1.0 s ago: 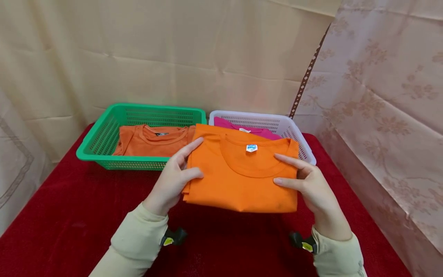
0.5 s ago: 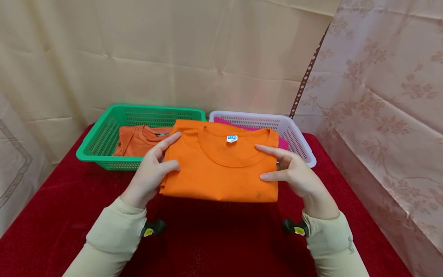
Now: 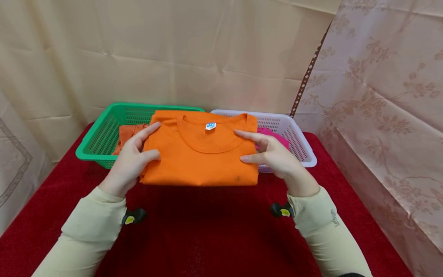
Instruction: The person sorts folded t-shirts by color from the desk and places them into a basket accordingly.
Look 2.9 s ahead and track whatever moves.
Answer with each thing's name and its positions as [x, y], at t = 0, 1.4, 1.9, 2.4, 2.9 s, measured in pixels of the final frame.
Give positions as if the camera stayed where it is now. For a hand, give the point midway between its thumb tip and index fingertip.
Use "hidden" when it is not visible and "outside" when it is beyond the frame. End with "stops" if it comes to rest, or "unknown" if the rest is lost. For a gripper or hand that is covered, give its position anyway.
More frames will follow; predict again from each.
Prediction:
bright orange folded t-shirt: [201, 150] [167, 122] [160, 127] [153, 133] [155, 138]
left hand: [162, 138] [134, 111] [129, 117] [126, 127] [128, 134]
right hand: [238, 146] [202, 119] [192, 124] [185, 131] [182, 136]

